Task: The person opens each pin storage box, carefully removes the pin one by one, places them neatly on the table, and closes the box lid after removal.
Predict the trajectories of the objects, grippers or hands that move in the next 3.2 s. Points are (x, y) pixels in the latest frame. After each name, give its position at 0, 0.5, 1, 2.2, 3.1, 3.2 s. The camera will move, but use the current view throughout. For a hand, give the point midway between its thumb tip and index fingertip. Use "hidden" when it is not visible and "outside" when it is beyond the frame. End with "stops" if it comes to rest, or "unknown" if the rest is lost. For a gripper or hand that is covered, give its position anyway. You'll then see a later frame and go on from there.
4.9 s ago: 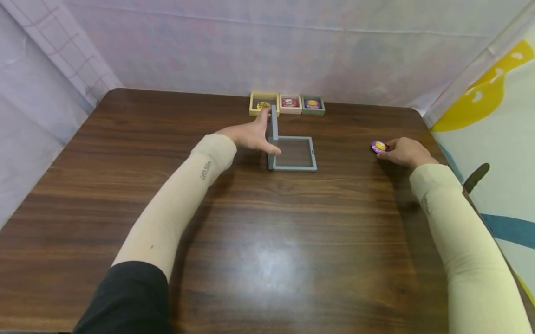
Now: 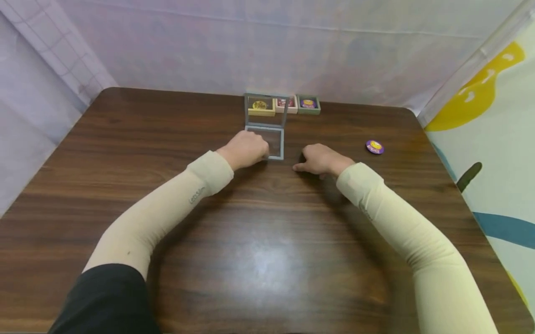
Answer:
gray hinged pin box: (266, 127) (229, 123) (201, 121) (191, 121) stops
left hand: (260, 158) (230, 154) (203, 150) (190, 150) (233, 126) (241, 123)

